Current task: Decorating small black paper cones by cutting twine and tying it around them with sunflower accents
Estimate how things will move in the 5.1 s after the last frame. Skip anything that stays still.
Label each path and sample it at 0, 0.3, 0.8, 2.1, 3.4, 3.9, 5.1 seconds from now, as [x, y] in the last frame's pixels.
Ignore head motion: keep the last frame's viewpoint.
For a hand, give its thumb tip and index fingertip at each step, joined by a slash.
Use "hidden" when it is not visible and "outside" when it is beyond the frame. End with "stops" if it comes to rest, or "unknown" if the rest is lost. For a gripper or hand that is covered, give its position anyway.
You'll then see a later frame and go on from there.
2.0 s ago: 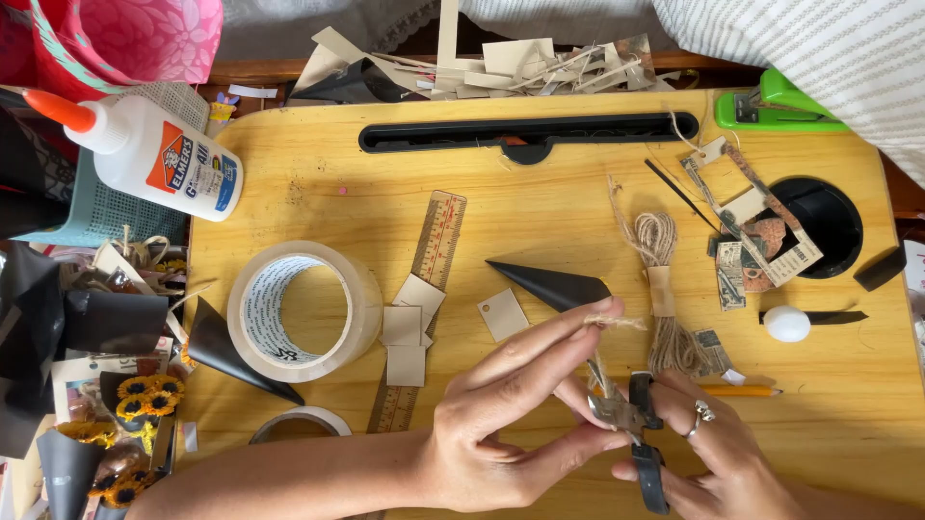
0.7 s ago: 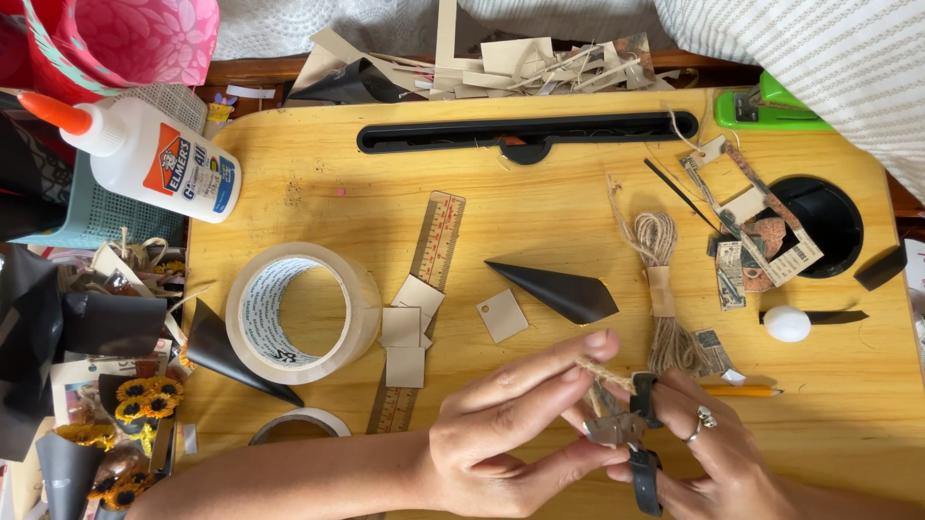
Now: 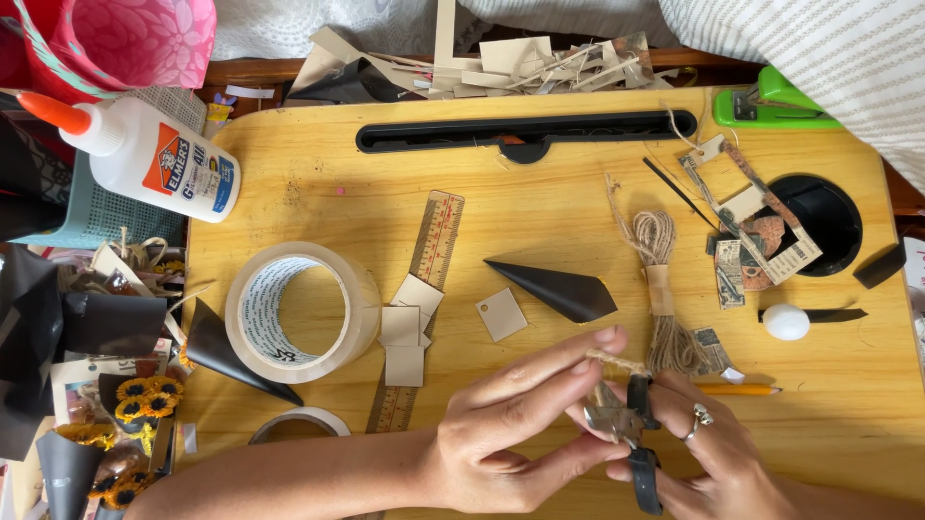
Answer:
black-handled scissors: [623, 422] [622, 415] [623, 414] [666, 394] [738, 260] [748, 215] [713, 185]
short piece of twine: [607, 364] [603, 362] [616, 376] [643, 384] [579, 400] [576, 382] [547, 288]
left hand: [617, 445]/[587, 370] [622, 447]/[586, 367] [624, 452]/[589, 354] [600, 389]/[617, 351] [585, 373]/[589, 386] [586, 347]/[602, 322] [596, 353]/[620, 341]
right hand: [611, 468]/[618, 387] [626, 457]/[624, 389] [634, 451]/[624, 388] [627, 454]/[632, 445] [622, 335]/[616, 296] [636, 327]/[643, 301] [623, 299]/[627, 271]

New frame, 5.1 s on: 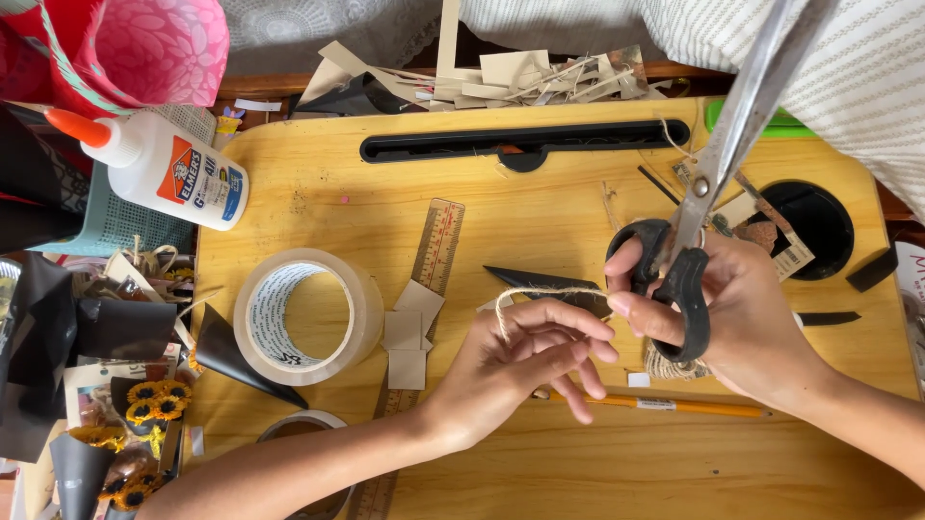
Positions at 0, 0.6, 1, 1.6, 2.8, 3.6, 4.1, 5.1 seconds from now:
black-handled scissors: [699, 191] [660, 294] [691, 275] [784, 407] [710, 424] [761, 401] [718, 415] [749, 340]
short piece of twine: [542, 290] [557, 424] [564, 436] [627, 417] [627, 423] [627, 419] [625, 407] [621, 382]
left hand: [589, 352]/[613, 340] [603, 392]/[632, 409] [606, 402]/[634, 399] [605, 435]/[640, 425] [601, 430]/[630, 430] [606, 429]/[638, 415] [608, 437]/[618, 433] [606, 399]/[631, 386]
right hand: [616, 301]/[620, 274] [629, 394]/[624, 381] [635, 367]/[628, 353] [812, 444]/[767, 346] [745, 473]/[700, 386] [800, 433]/[750, 329] [772, 432]/[728, 360] [737, 430]/[701, 323]

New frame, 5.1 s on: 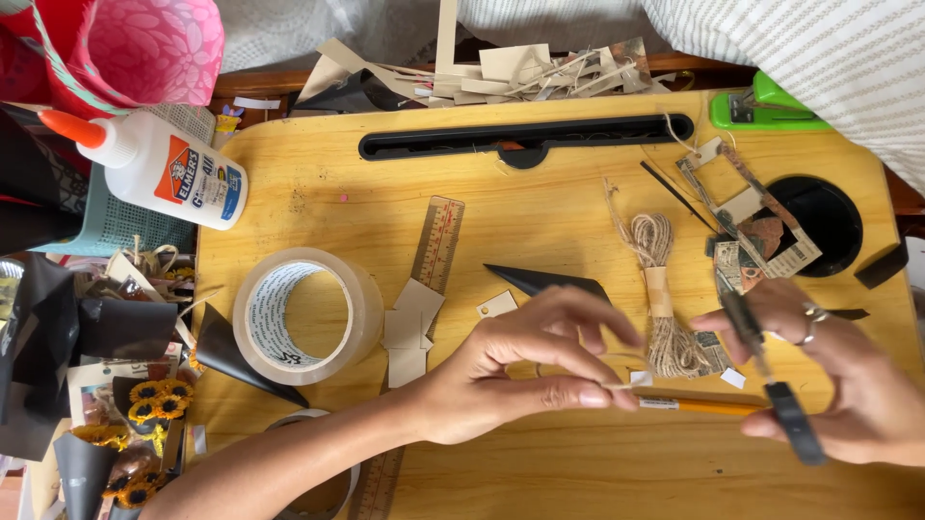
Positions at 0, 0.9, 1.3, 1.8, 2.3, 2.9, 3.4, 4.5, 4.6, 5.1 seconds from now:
black-handled scissors: [752, 339] [735, 355] [693, 372] [684, 364] [678, 359] [660, 343] [726, 370] [696, 373] [696, 373] [730, 345]
short piece of twine: [619, 386] [635, 355] [617, 351] [619, 345] [619, 341] [615, 338] [638, 376] [541, 379] [541, 379] [640, 383]
left hand: [603, 403]/[629, 390] [583, 364]/[609, 376] [575, 361]/[602, 373] [578, 363]/[613, 375] [577, 361]/[611, 363] [582, 362]/[603, 357] [591, 374]/[608, 383] [592, 386]/[613, 387] [586, 386]/[607, 387] [590, 379]/[614, 395]
right hand: [740, 430]/[702, 322] [759, 441]/[710, 316] [733, 451]/[697, 332] [724, 446]/[684, 333] [716, 436]/[682, 333] [659, 407]/[628, 348] [756, 391]/[724, 297] [769, 367]/[713, 317] [759, 370]/[716, 314] [753, 390]/[730, 298]

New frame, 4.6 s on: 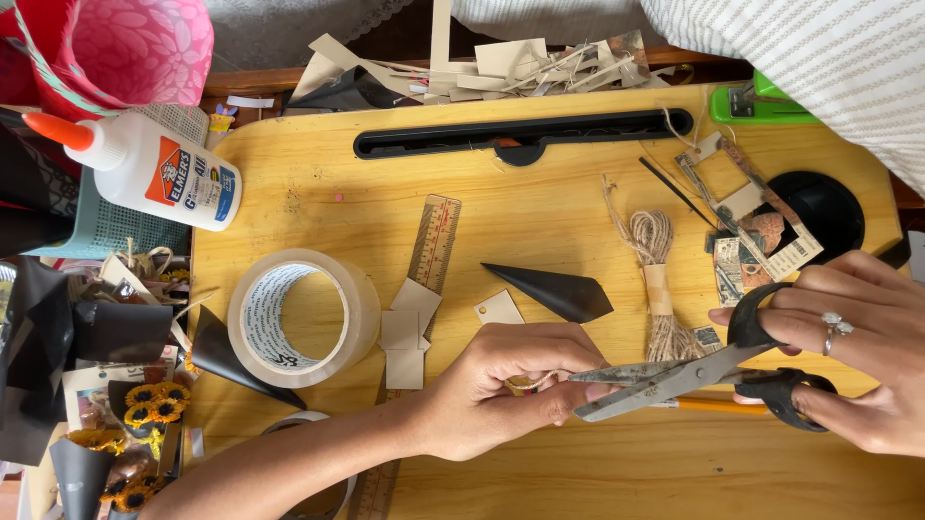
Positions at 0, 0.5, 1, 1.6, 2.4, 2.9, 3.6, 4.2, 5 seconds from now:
black-handled scissors: [699, 374] [734, 346] [729, 376] [715, 347] [697, 348] [715, 355] [698, 359] [685, 350] [706, 314]
short piece of twine: [542, 383] [642, 387] [619, 387] [630, 327] [652, 378] [665, 389] [617, 387] [632, 390] [587, 333]
left hand: [588, 390]/[609, 391] [591, 383]/[616, 400] [580, 377]/[593, 390] [571, 331]/[577, 354] [573, 336]/[577, 362] [563, 321]/[577, 351] [560, 330]/[573, 350] [561, 336]/[575, 346] [566, 339]/[573, 330]
right hand: [763, 371]/[719, 315] [757, 392]/[734, 299] [760, 416]/[731, 320] [769, 355]/[778, 266] [743, 360]/[762, 276] [764, 362]/[760, 274] [740, 379]/[721, 304] [725, 368]/[712, 304] [715, 383]/[699, 288]

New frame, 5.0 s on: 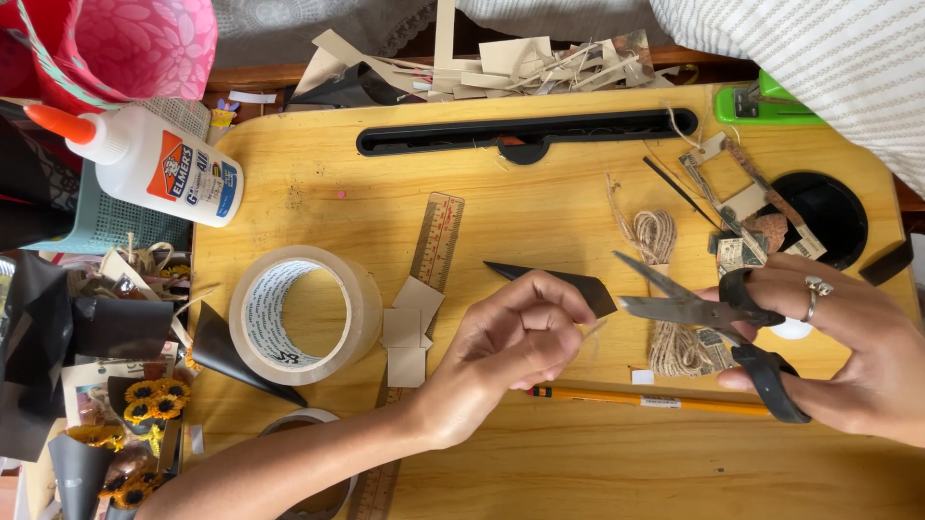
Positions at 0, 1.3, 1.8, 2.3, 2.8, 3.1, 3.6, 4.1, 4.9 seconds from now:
black-handled scissors: [711, 315] [789, 343] [795, 309] [762, 333] [698, 359] [694, 360] [687, 360] [684, 361] [672, 325]
short piece of twine: [594, 332] [627, 331] [640, 325] [653, 318] [675, 330] [662, 376] [665, 382] [660, 383] [622, 366]
left hand: [573, 339]/[580, 330] [594, 346]/[604, 333] [592, 350]/[602, 340] [586, 347]/[600, 341] [575, 360]/[595, 357] [587, 366]/[591, 358] [576, 372]/[595, 367] [570, 374]/[586, 375] [600, 369]/[607, 364]
right hand: [720, 384]/[705, 288] [659, 333]/[658, 328] [702, 386]/[699, 284] [801, 389]/[799, 283] [716, 380]/[721, 300] [719, 370]/[721, 303] [724, 363]/[723, 304] [741, 343]/[719, 298] [629, 378]/[634, 370]

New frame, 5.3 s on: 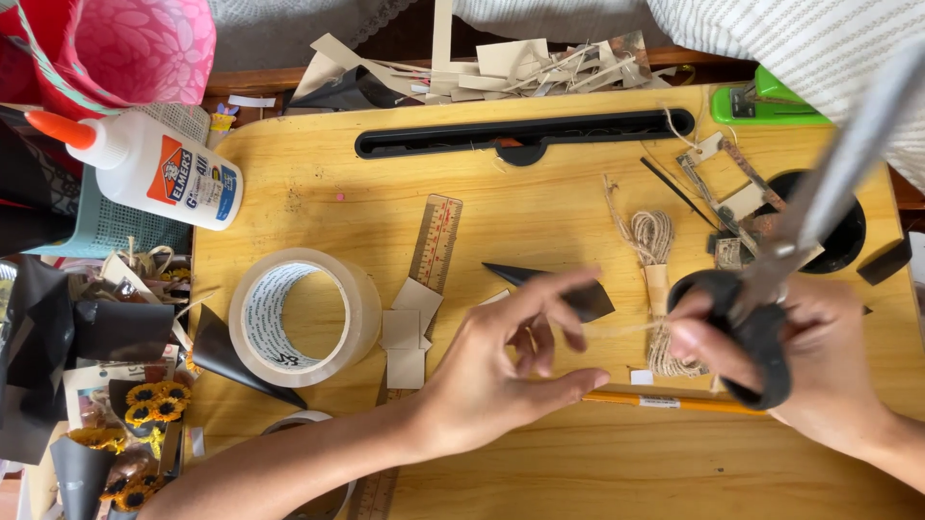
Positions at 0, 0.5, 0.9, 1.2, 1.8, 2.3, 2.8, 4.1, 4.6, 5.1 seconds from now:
black-handled scissors: [773, 267] [745, 304] [700, 336] [679, 339] [633, 356] [635, 349] [633, 351] [630, 347] [629, 345] [629, 329]
short piece of twine: [643, 328] [591, 319] [572, 314] [563, 303] [587, 316] [578, 316] [588, 344] [575, 322] [572, 323] [586, 306]
left hand: [601, 385]/[596, 279] [578, 347]/[594, 333] [576, 342]/[584, 337] [570, 338]/[587, 336] [554, 361]/[584, 358] [593, 373]/[593, 361] [556, 340]/[562, 339] [568, 355]/[578, 368] [570, 355]/[583, 365] [569, 363]/[587, 368]
right hand: [677, 329]/[681, 330] [631, 348]/[633, 358] [623, 398]/[626, 297] [663, 410]/[679, 306] [651, 386]/[651, 311] [679, 369]/[653, 306] [670, 375]/[652, 306] [676, 363]/[666, 306] [670, 357]/[666, 302] [644, 365]/[663, 305]

